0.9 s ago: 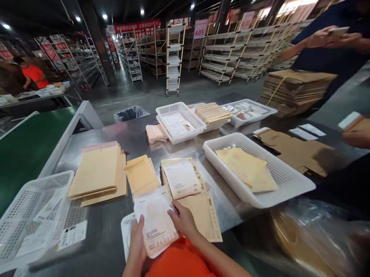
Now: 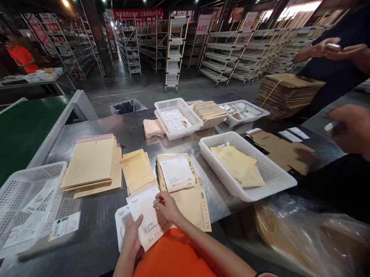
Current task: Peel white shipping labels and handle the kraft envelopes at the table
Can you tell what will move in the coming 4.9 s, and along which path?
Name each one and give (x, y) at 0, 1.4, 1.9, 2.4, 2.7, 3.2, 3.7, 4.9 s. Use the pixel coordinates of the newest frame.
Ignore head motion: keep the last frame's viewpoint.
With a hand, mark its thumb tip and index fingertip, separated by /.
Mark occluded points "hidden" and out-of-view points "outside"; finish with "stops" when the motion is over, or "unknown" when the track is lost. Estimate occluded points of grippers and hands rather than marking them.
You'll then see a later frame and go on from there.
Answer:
white printed mailer pouch: (148, 216) (147, 222) (143, 206) (154, 196) (170, 198) (170, 199) (161, 203) (145, 228)
small yellow kraft envelope: (138, 171) (138, 171) (138, 171) (138, 171) (138, 171) (136, 163) (70, 185) (123, 218)
right hand: (158, 205)/(157, 201) (158, 213)/(158, 210) (155, 203)/(151, 199) (159, 213)/(162, 200) (176, 214)/(177, 204) (175, 214)/(176, 204) (166, 221)/(169, 208) unknown

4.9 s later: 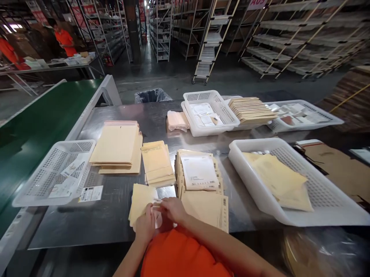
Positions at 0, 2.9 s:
white printed mailer pouch: (158, 216) (174, 223)
small yellow kraft envelope: (142, 202) (131, 229)
left hand: (151, 211)/(151, 205) (173, 223)/(176, 219)

